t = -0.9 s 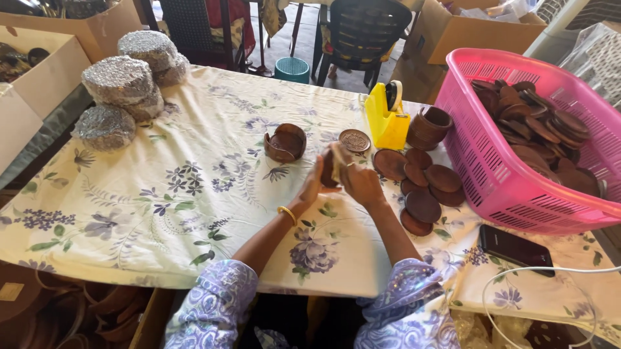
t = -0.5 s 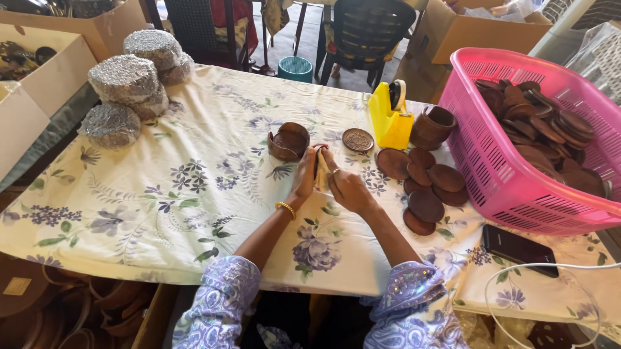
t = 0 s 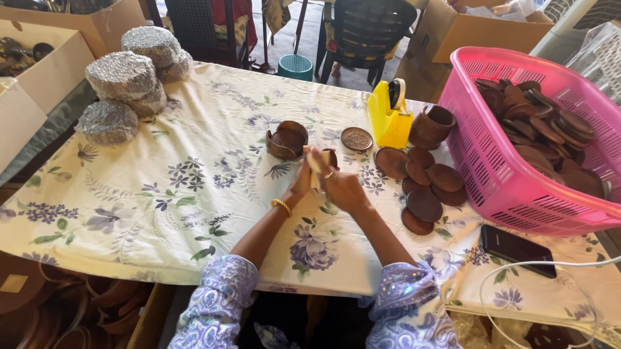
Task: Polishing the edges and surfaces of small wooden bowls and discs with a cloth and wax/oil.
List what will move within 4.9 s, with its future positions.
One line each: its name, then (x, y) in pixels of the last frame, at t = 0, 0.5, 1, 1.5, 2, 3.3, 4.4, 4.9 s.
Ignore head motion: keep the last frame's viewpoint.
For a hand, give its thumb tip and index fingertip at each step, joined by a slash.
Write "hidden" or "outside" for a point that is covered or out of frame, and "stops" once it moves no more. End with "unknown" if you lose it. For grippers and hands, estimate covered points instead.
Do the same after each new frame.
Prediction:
small beige polishing cloth: (317, 165) (320, 165) (329, 166) (332, 165) (324, 162) (325, 174) (326, 160) (320, 166)
left hand: (302, 147)/(325, 155) (303, 149)/(329, 157) (315, 153)/(322, 165) (302, 148)/(323, 163) (308, 152)/(324, 160) (310, 151)/(326, 166) (308, 151)/(330, 153) (305, 147)/(319, 153)
right hand: (322, 175)/(321, 155) (325, 175)/(329, 148) (327, 169)/(335, 144) (328, 172)/(332, 144) (324, 170)/(328, 156) (325, 175)/(329, 164) (333, 169)/(330, 158) (317, 174)/(317, 166)

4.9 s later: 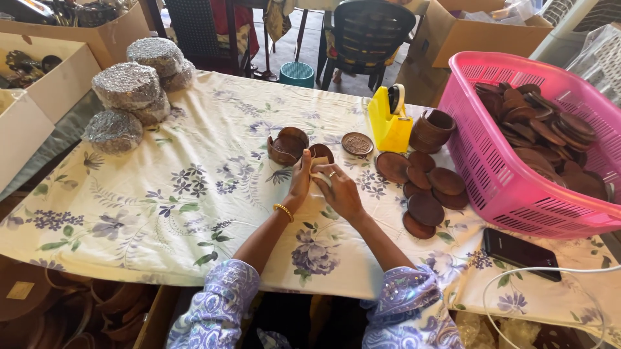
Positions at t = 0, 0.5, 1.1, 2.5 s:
dark brown wooden disc: (320, 159) (322, 174) (331, 169) (330, 175)
small beige polishing cloth: (319, 170) (331, 158) (310, 174) (341, 170)
left hand: (305, 151)/(319, 157) (336, 182)/(331, 167) (324, 185)/(325, 173) (334, 181)/(331, 174)
right hand: (316, 178)/(316, 170) (341, 168)/(334, 164) (320, 181)/(306, 165) (338, 170)/(334, 154)

